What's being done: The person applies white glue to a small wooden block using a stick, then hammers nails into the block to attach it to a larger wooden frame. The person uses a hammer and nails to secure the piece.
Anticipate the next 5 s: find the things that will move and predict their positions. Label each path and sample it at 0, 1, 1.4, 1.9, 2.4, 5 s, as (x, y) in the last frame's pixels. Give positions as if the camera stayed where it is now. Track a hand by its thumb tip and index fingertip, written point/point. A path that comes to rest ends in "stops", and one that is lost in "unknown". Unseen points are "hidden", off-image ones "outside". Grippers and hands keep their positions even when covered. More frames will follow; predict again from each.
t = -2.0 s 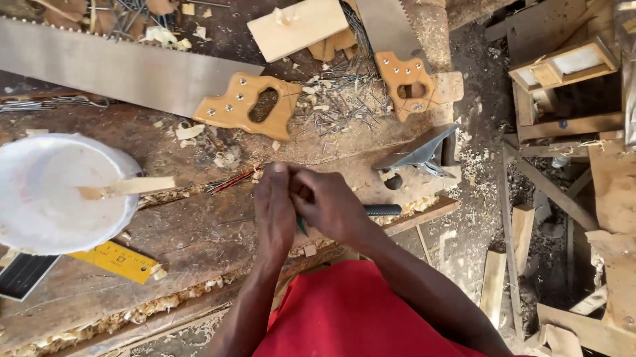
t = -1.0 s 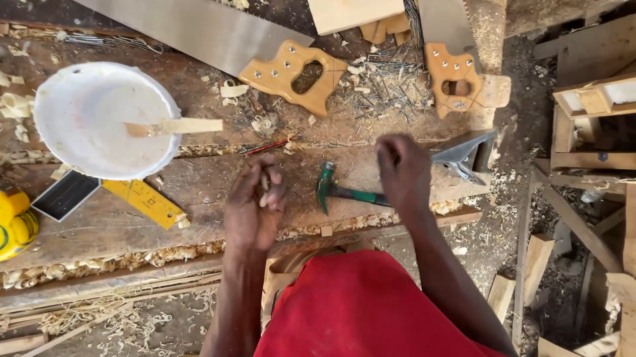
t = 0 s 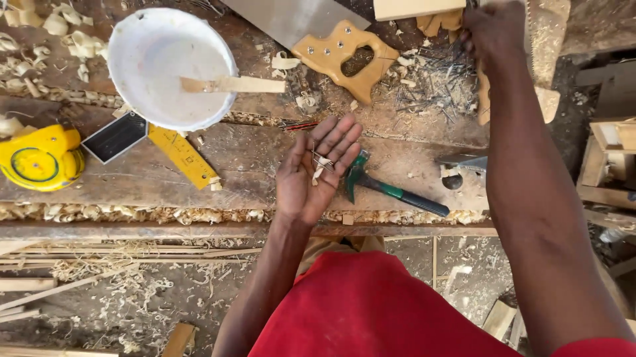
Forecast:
green and black claw hammer: (390, 190) (390, 190) (390, 190) (390, 190) (390, 190) outside
bunch of metal nails: (470, 6) (353, 161) (318, 171) (330, 178) (343, 185) hidden
left hand: (300, 133)/(336, 120) (333, 142)/(353, 139) (241, 175)/(259, 173) (259, 179)/(262, 161) (329, 173)/(348, 169) outside
right hand: (464, 19)/(461, 25) (359, 169)/(362, 170) (327, 182)/(327, 175) (349, 163)/(350, 158) (329, 216)/(342, 207) outside

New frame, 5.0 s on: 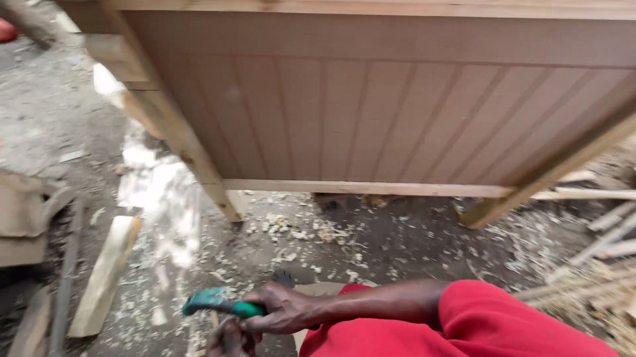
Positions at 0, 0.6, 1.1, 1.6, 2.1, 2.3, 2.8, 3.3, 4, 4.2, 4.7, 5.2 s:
green and black claw hammer: (241, 309) (127, 141) (116, 81) (74, 63) (60, 55) (52, 58) (35, 52) (59, 62) (68, 61) (121, 98) (133, 138) (127, 152)
left hand: (225, 322)/(252, 335) (99, 147)/(105, 145) (65, 7)/(78, 13) (81, 19)/(94, 20) (71, 19)/(82, 25) (79, 22)/(86, 18) (108, 47)/(87, 23) (118, 49)/(55, 24) (123, 60)/(80, 43) (90, 77)/(95, 77) (106, 122)/(145, 159) (116, 151)/(124, 165)
right hand: (246, 327)/(245, 334) (114, 155)/(116, 153) (104, 93)/(119, 102) (62, 80)/(93, 79) (54, 75)/(77, 86) (48, 79)/(72, 82) (35, 74)/(60, 84) (66, 81)/(76, 94) (74, 76)/(77, 91) (100, 106)/(101, 109) (110, 152)/(112, 150) (113, 172)/(116, 169)

